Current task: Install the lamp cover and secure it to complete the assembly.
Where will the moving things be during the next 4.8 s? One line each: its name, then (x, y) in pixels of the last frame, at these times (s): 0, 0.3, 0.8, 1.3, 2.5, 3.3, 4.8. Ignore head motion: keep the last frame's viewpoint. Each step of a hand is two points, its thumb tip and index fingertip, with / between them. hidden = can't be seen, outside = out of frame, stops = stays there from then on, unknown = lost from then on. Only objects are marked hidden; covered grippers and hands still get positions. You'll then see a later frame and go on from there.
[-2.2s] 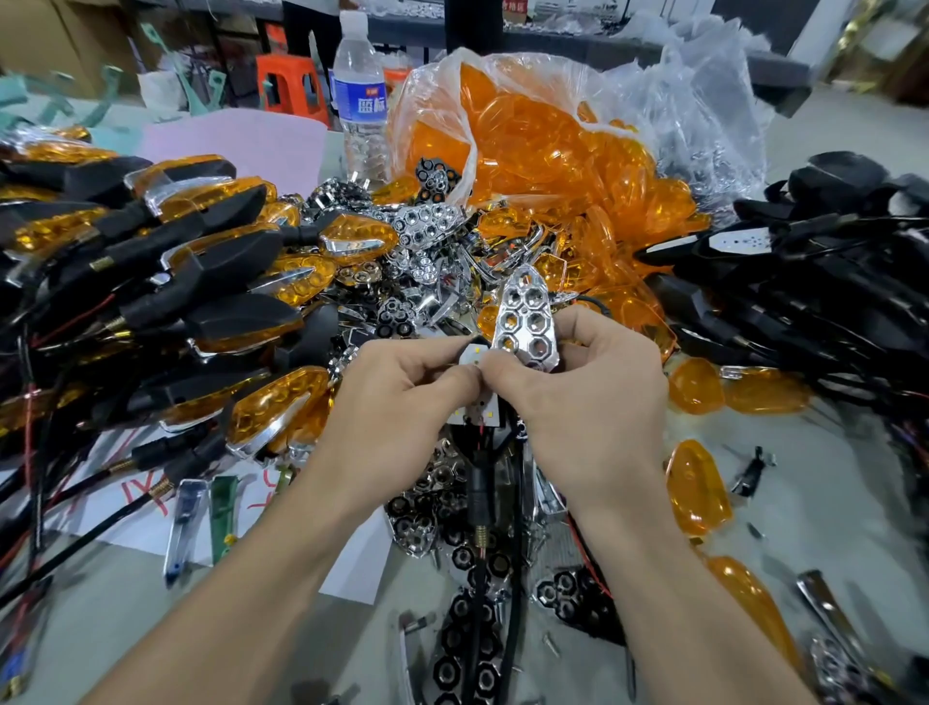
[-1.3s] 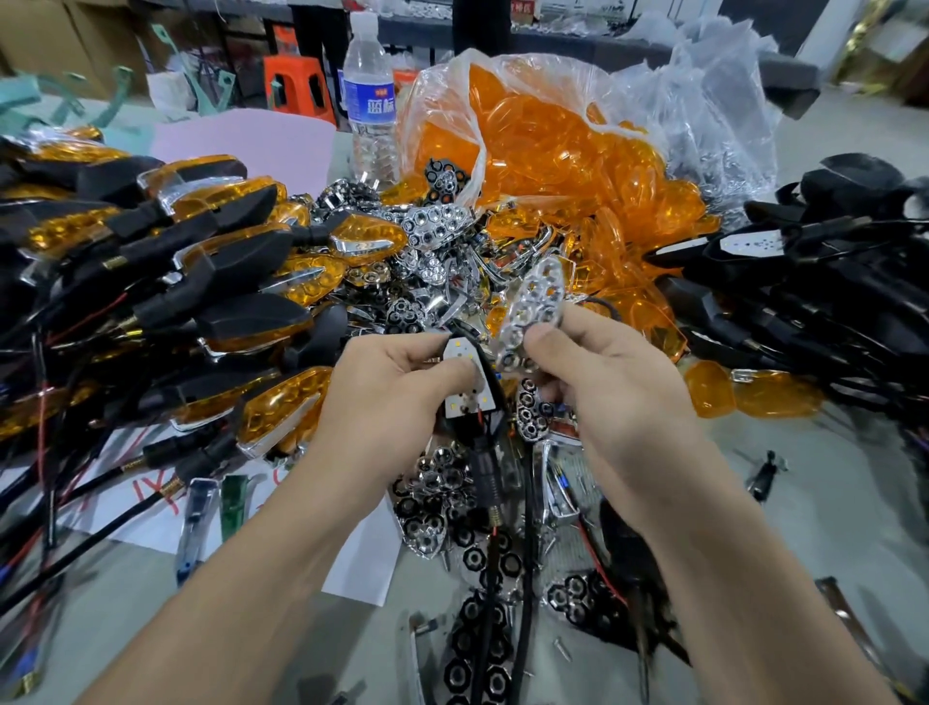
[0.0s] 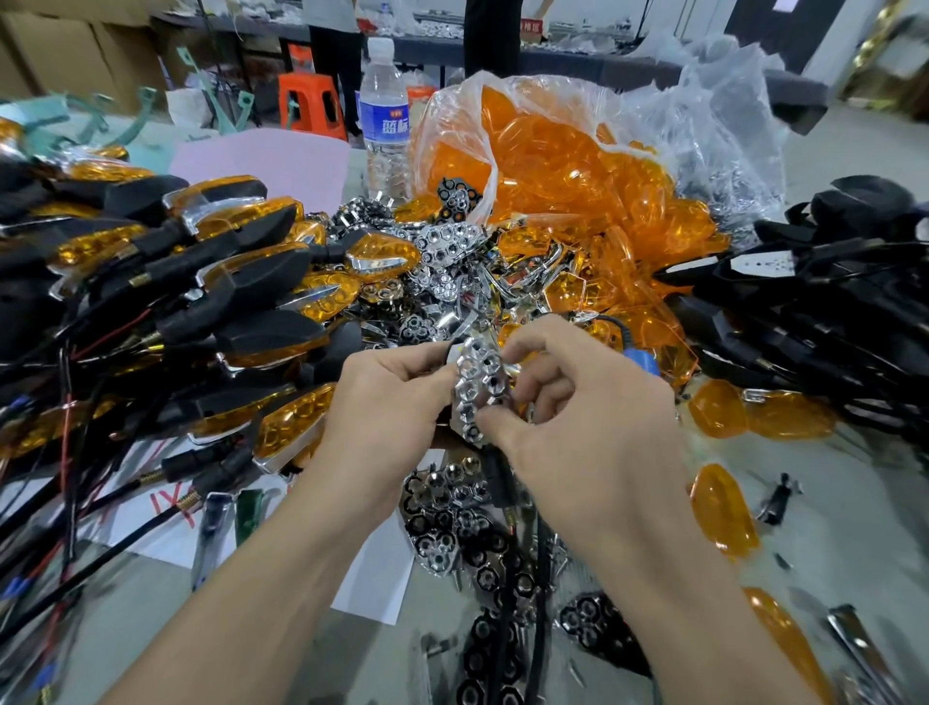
black lamp housing with cable: (491, 454) (484, 406) (502, 415) (463, 409) (508, 440) (513, 429) (457, 429)
chrome LED reflector: (479, 390) (458, 374) (478, 377) (484, 383) (474, 374) (477, 366) (449, 371)
left hand: (472, 365)/(492, 361) (447, 350)/(469, 339) (471, 355)/(487, 336) (452, 343)/(485, 360) (467, 392)/(481, 329) (471, 408)/(481, 327) (453, 371)/(443, 337)
right hand: (476, 405)/(511, 365) (437, 411)/(463, 344) (453, 404)/(469, 366) (446, 397)/(448, 356) (490, 416)/(481, 378) (495, 403)/(498, 371) (528, 452)/(508, 438)

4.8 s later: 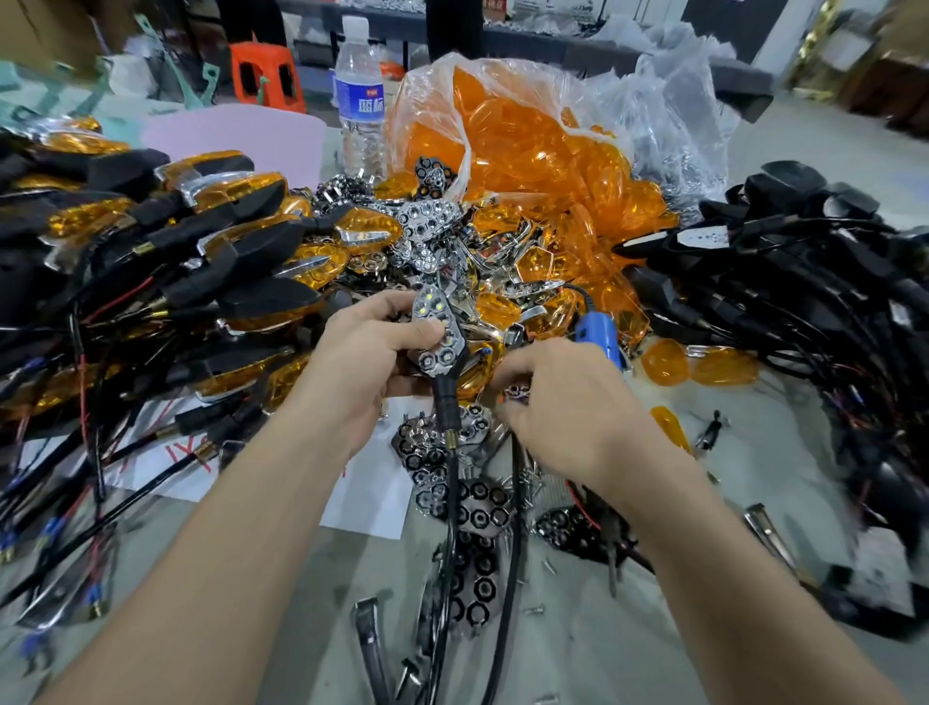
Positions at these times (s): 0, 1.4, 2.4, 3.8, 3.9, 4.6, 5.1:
black lamp housing with cable: (444, 381) (438, 365) (460, 382) (455, 343) (454, 344) (461, 354) (486, 332)
amber lamp cover with chrome strip: (479, 374) (492, 307) (517, 279) (490, 315) (488, 316) (495, 312) (518, 293)
left hand: (439, 329)/(429, 300) (432, 320)/(433, 296) (462, 337)/(439, 296) (457, 354)/(457, 304) (460, 355)/(460, 304) (469, 328)/(475, 294) (495, 343)/(504, 288)
right hand: (506, 397)/(488, 386) (516, 311)/(496, 298) (502, 341)/(521, 292) (470, 371)/(488, 302) (475, 373)/(484, 303) (477, 375)/(469, 304) (487, 360)/(504, 295)

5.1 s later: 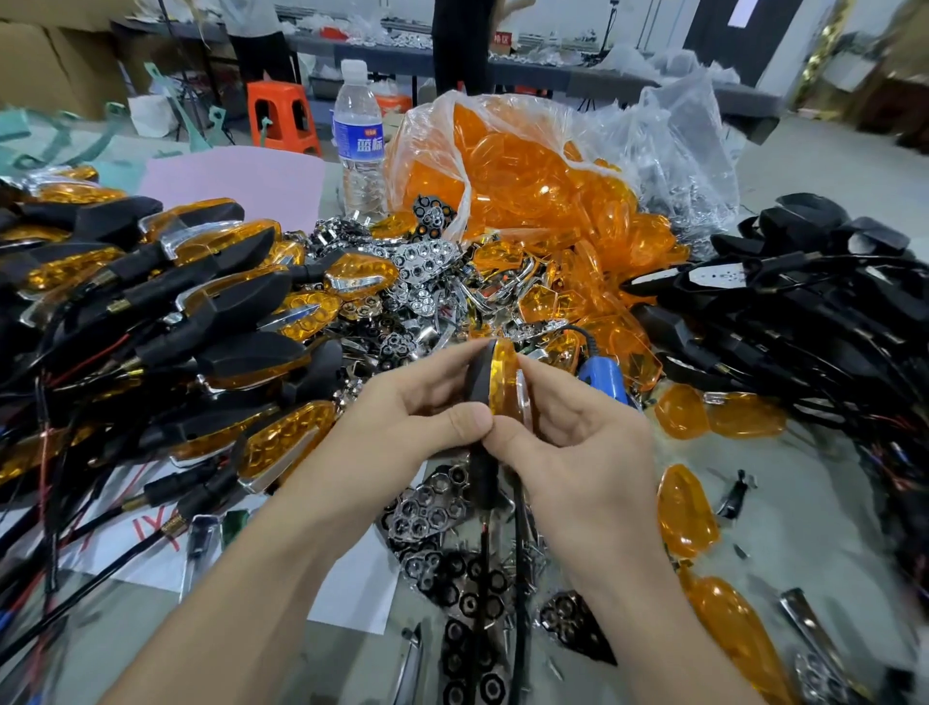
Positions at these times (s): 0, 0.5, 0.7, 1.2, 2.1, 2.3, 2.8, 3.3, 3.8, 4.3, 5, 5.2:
black lamp housing with cable: (480, 395) (466, 388) (464, 379) (514, 443) (512, 414) (510, 419) (522, 413) (526, 426) (505, 512) (600, 401) (588, 324) (649, 296)
amber lamp cover with chrome strip: (507, 384) (493, 379) (491, 378) (479, 406) (489, 432) (475, 437) (483, 426) (496, 416) (493, 422) (572, 357) (610, 363) (668, 345)
left hand: (491, 410)/(501, 345) (476, 402)/(491, 360) (474, 401)/(493, 361) (444, 343)/(490, 355) (461, 397)/(473, 376) (466, 397)/(471, 369) (479, 370)/(511, 388) (475, 370)/(518, 389) (470, 367)/(513, 413) (557, 439)/(554, 350) (516, 401)/(496, 381) (502, 400)/(472, 348)
right hand: (482, 426)/(499, 358) (479, 430)/(499, 355) (475, 420)/(494, 345) (463, 436)/(476, 348) (463, 469)/(466, 385) (473, 423)/(457, 421) (488, 408)/(461, 392) (461, 435)/(455, 426) (475, 433)/(469, 448) (549, 370)/(536, 345) (580, 384)/(622, 326) (641, 360)/(656, 328)

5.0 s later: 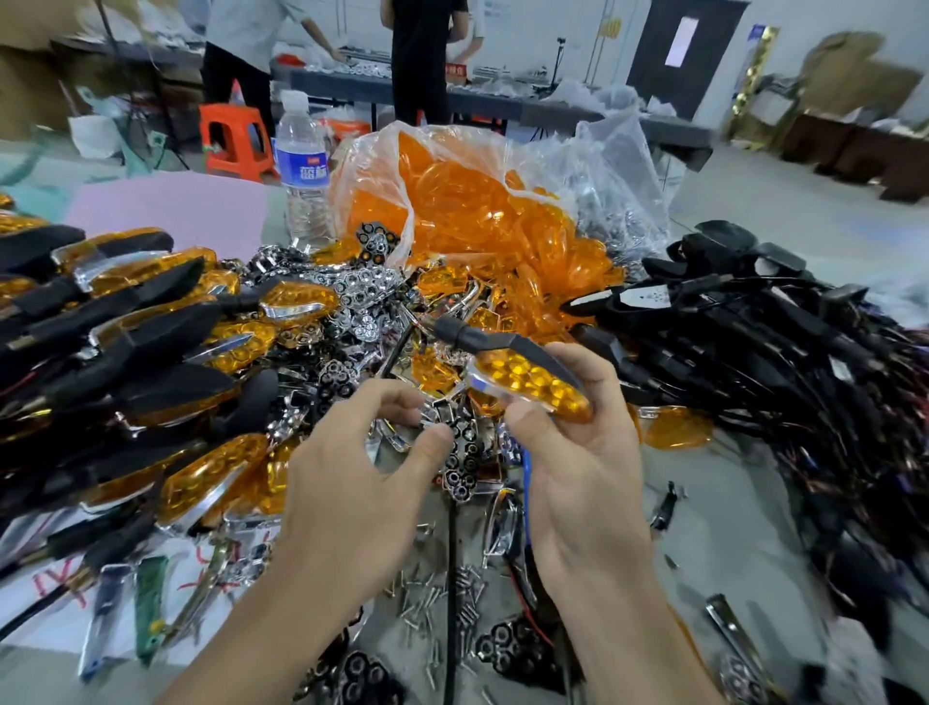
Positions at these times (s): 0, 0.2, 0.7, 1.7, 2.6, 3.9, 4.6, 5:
black lamp housing with cable: (508, 349) (567, 320) (438, 390) (413, 371) (424, 429) (430, 400) (402, 379) (466, 354)
amber lamp cover with chrome strip: (530, 385) (586, 366) (437, 433) (427, 423) (396, 424) (442, 449) (425, 433) (455, 425)
left hand: (444, 425)/(424, 406) (433, 425)/(404, 373) (429, 435)/(433, 377) (407, 389)/(443, 386) (365, 383)/(419, 404) (430, 438)/(455, 384) (397, 378)/(442, 393) (495, 502)/(465, 370)
right hand: (503, 407)/(540, 350) (560, 381)/(578, 349) (400, 477)/(414, 422) (405, 475)/(407, 406) (391, 487)/(397, 385) (384, 458)/(390, 421) (398, 477)/(394, 406) (440, 423)/(432, 393)

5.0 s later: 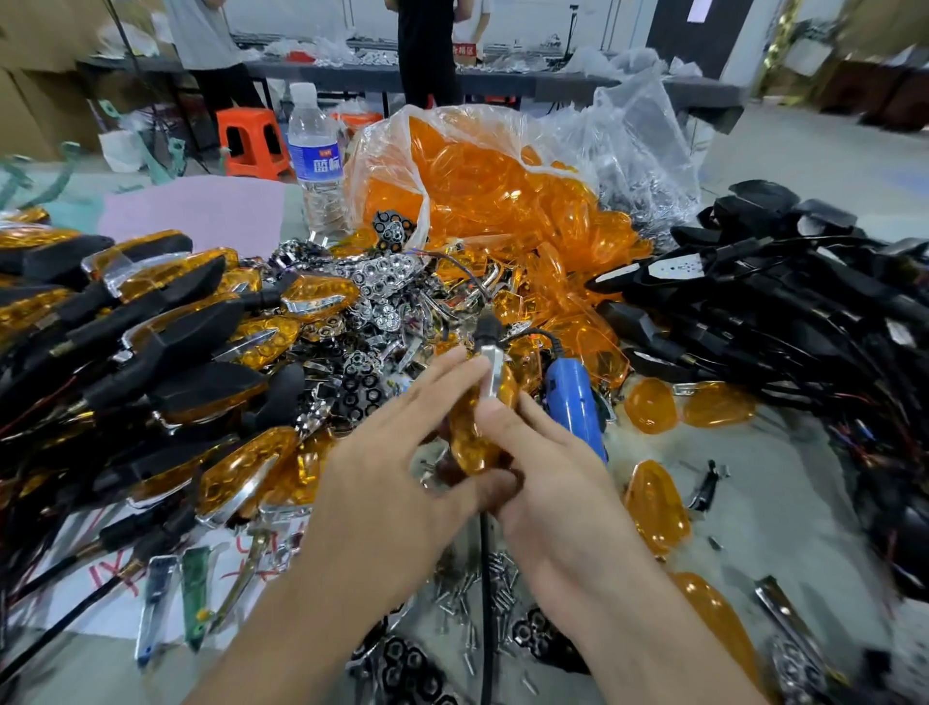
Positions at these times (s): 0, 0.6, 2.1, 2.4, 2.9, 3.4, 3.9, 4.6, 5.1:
black lamp housing with cable: (489, 337) (504, 420) (418, 420) (421, 420) (402, 461) (462, 514) (460, 519) (437, 536) (440, 515)
amber lamp cover with chrome strip: (482, 410) (466, 385) (446, 413) (449, 418) (435, 427) (451, 433) (446, 435) (432, 446) (449, 412)
left hand: (527, 488)/(489, 353) (419, 389)/(445, 359) (433, 442)/(432, 370) (437, 431)/(433, 370) (429, 411)/(434, 370) (421, 400)/(444, 368) (421, 413)/(455, 389) (414, 384)/(450, 370) (463, 494)/(458, 347)
right hand: (467, 408)/(457, 379) (516, 392)/(483, 386) (436, 460)/(416, 395) (431, 465)/(417, 403) (407, 455)/(409, 391) (420, 452)/(419, 408) (420, 472)/(415, 416) (413, 465)/(403, 439) (435, 449)/(419, 408)

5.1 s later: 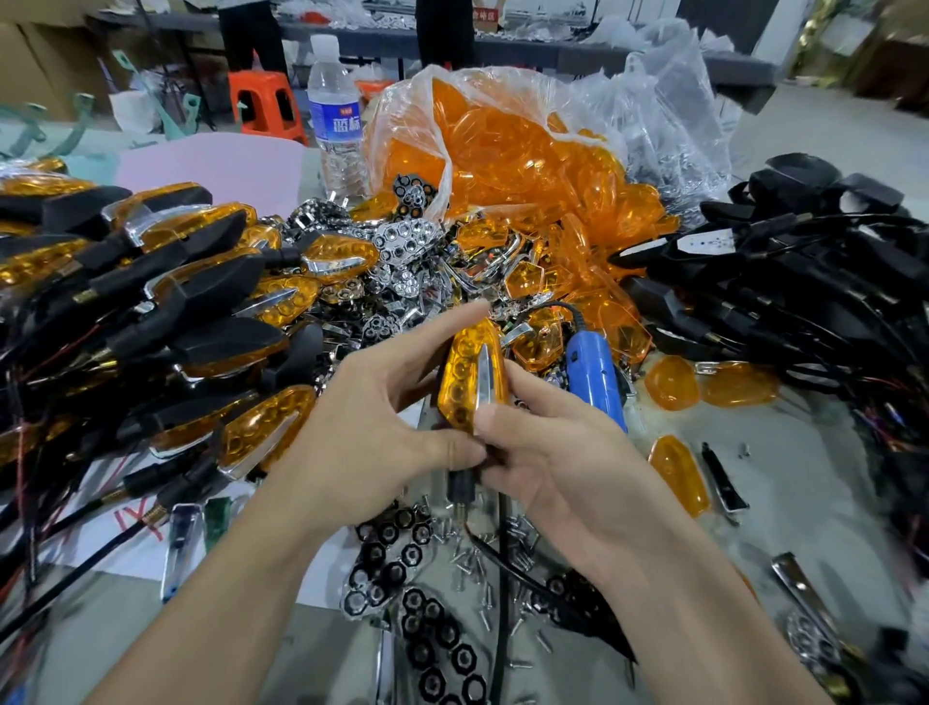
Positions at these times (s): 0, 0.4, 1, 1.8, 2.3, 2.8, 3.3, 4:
black lamp housing with cable: (462, 477) (480, 475) (501, 380) (417, 390) (443, 405) (454, 413) (471, 409) (488, 397)
amber lamp cover with chrome strip: (473, 375) (472, 374) (470, 371) (381, 400) (421, 379) (466, 356) (460, 378) (488, 363)
left hand: (484, 458)/(485, 309) (483, 456)/(468, 297) (462, 432)/(489, 292) (405, 337)/(456, 330) (435, 360)/(458, 362) (478, 384)/(482, 364) (487, 457)/(483, 315) (519, 429)/(513, 384)
right hand: (459, 410)/(443, 369) (458, 442)/(457, 349) (425, 415)/(464, 360) (475, 475)/(464, 481) (493, 399)/(492, 394) (481, 415)/(490, 407) (483, 428)/(466, 355) (507, 408)/(503, 363)

